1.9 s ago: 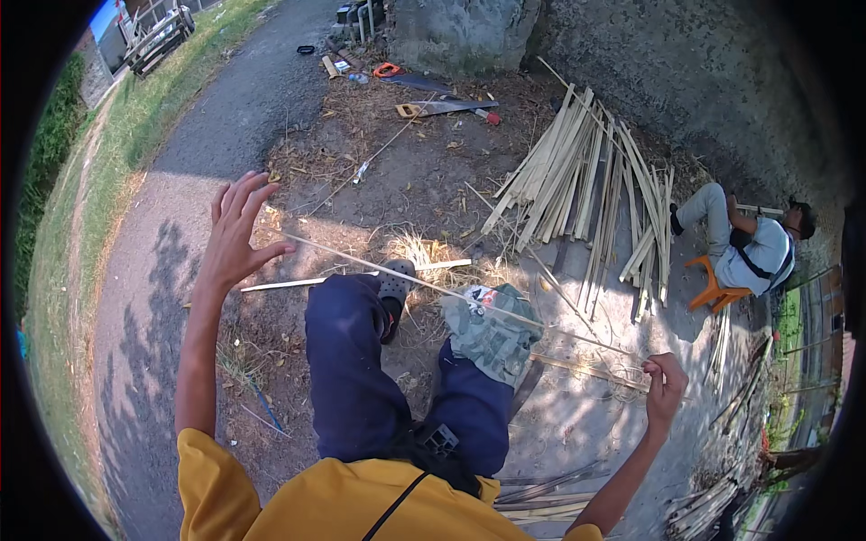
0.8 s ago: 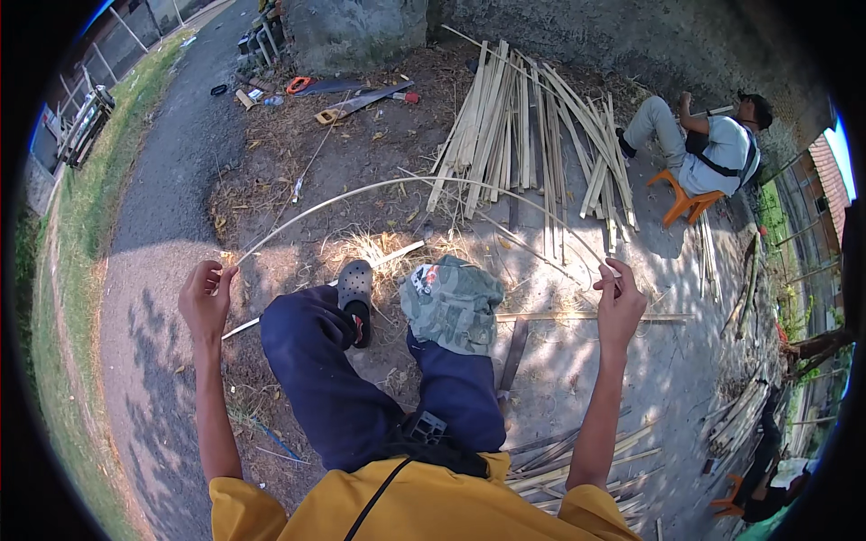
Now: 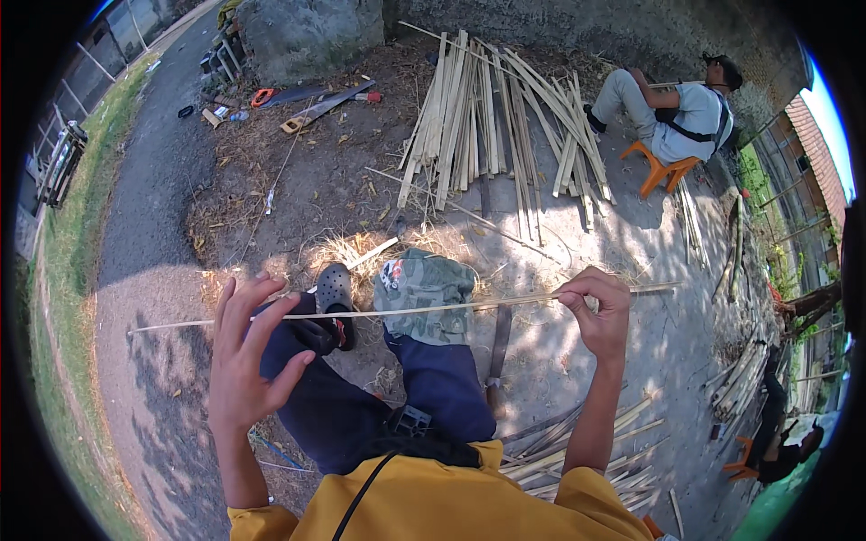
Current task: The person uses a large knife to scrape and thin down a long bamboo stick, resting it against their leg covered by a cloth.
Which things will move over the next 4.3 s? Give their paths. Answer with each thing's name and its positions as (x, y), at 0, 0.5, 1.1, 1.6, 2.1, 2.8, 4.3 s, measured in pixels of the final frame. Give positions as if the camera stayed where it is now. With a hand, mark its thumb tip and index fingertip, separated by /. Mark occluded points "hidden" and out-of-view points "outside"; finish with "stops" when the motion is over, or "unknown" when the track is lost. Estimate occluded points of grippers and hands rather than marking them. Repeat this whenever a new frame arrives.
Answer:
thin bamboo stick: (352, 314) (365, 354) (366, 351) (382, 318) (395, 323) (402, 320) (404, 329)
large knife (machete): (498, 353) (498, 353) (498, 353) (498, 353) (497, 343) (496, 339) (363, 265)
left hand: (301, 348)/(293, 295) (336, 359)/(339, 349) (339, 355)/(343, 342) (378, 321)/(379, 319) (399, 322)/(401, 307) (405, 318)/(404, 307) (407, 324)/(413, 333)
right hand: (556, 291)/(559, 286) (543, 317)/(550, 304) (546, 312)/(552, 299) (503, 355)/(520, 353) (483, 387)/(503, 384) (496, 381)/(506, 383) (425, 337)/(447, 316)

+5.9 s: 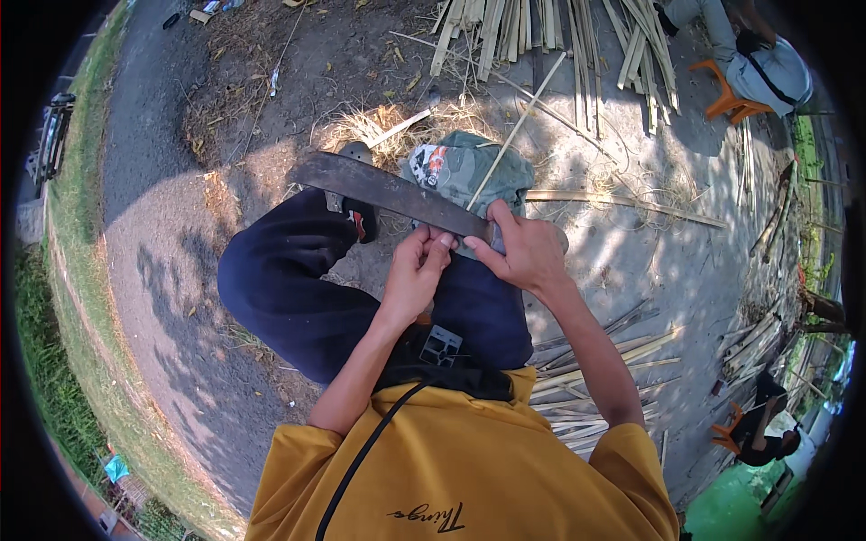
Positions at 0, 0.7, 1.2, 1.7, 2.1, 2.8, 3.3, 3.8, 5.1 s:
thin bamboo stick: (448, 239) (439, 255) (437, 255) (429, 262) (442, 235) (437, 239) (438, 245) (423, 266) (406, 300)
left hand: (447, 235)/(451, 246) (437, 248)/(439, 259) (433, 247)/(434, 258) (428, 262)/(432, 265) (450, 228)/(453, 244) (444, 229)/(448, 238) (442, 236)/(447, 244) (433, 253)/(436, 260) (412, 289)/(416, 300)

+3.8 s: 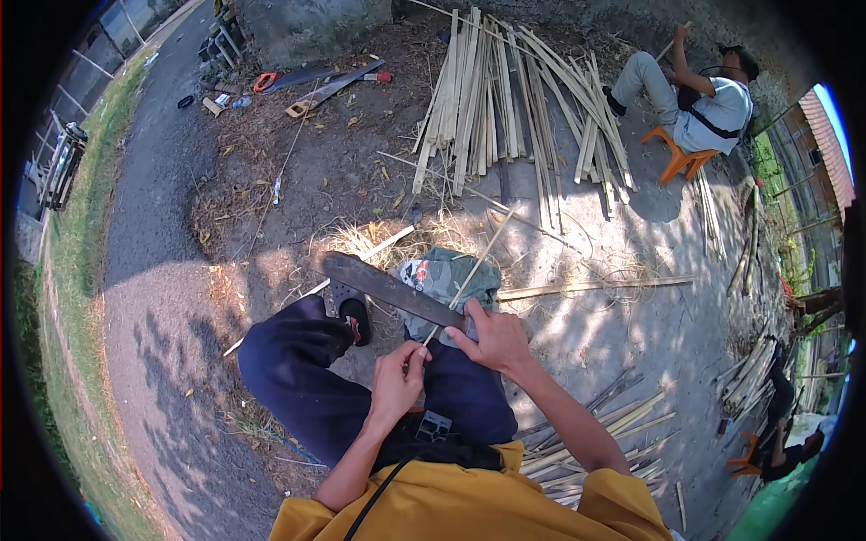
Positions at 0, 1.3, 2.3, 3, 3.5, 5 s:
thin bamboo stick: (413, 360) (400, 388) (433, 334) (405, 384) (399, 395) (396, 379)
left hand: (420, 348)/(423, 354) (405, 379)/(408, 388) (439, 323)/(444, 328) (410, 373)/(414, 387) (403, 387)/(406, 400) (413, 359)/(415, 365)

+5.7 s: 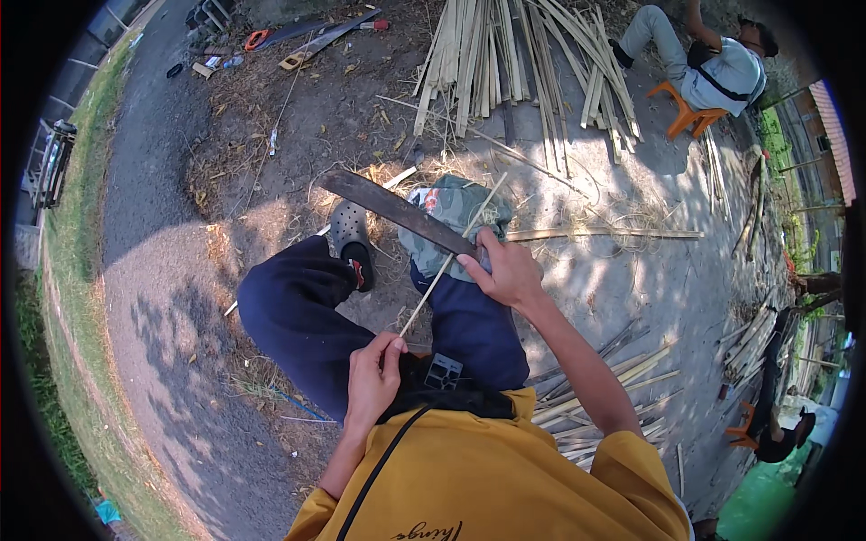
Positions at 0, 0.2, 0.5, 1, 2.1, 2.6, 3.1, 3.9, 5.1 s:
thin bamboo stick: (394, 346) (397, 339) (394, 356) (389, 350) (375, 382) (375, 377) (358, 386) (296, 382) (427, 274)
large knife (machete): (413, 219) (406, 220) (409, 219) (403, 219) (416, 212) (409, 218) (420, 214) (461, 183) (398, 238)
left hand: (401, 334)/(403, 341) (400, 332)/(402, 341) (399, 343)/(402, 355) (391, 342)/(395, 353) (370, 384)/(376, 396) (369, 382)/(373, 395) (350, 393)/(354, 406) (276, 413)/(283, 426) (434, 259)/(437, 280)
right hand: (461, 256)/(481, 243) (456, 258)/(478, 243) (456, 257)/(478, 243) (456, 255)/(477, 239) (460, 252)/(481, 242) (459, 252)/(480, 242) (462, 252)/(484, 241) (499, 250)/(507, 245) (449, 268)/(473, 250)

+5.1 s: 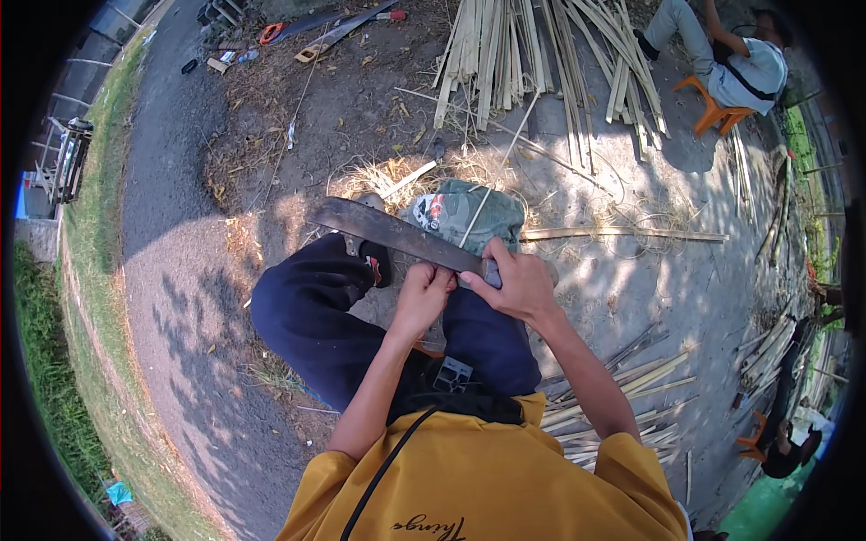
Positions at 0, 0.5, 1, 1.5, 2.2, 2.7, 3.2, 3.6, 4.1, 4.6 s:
thin bamboo stick: (442, 277) (441, 277) (438, 281) (447, 279) (446, 284) (443, 287) (438, 296) (439, 294) (435, 306) (432, 312)
left hand: (450, 262)/(452, 283) (444, 266)/(449, 282) (442, 268)/(447, 279) (451, 276)/(463, 288) (448, 281)/(454, 295) (445, 282)/(450, 297) (438, 294)/(443, 307) (441, 290)/(445, 301) (438, 298)/(445, 312) (432, 305)/(436, 317)

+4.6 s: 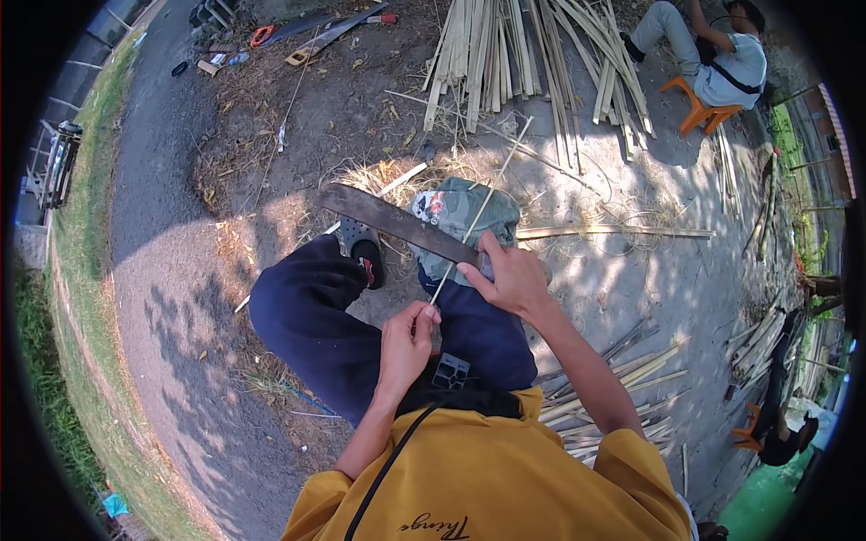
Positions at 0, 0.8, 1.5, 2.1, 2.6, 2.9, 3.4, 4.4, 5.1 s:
thin bamboo stick: (429, 310) (405, 342) (374, 389) (385, 355) (416, 321) (402, 339) (399, 345) (382, 355) (366, 340)
large knife (machete): (413, 230) (413, 221) (420, 211) (416, 214) (422, 220) (419, 221) (410, 225) (409, 225) (468, 195)
left hand: (429, 303)/(434, 315) (405, 335)/(409, 347) (361, 400)/(367, 411) (401, 319)/(384, 300) (445, 276)/(452, 293) (436, 287)/(440, 308) (430, 298)/(433, 318) (405, 321)/(406, 341) (416, 288)/(415, 298)
right hand: (463, 262)/(486, 246) (465, 258)/(488, 243) (467, 250)/(489, 237) (470, 254)/(491, 240) (472, 257)/(496, 243) (467, 260)/(492, 242) (465, 259)/(490, 242) (465, 259)/(489, 238) (508, 259)/(519, 254)

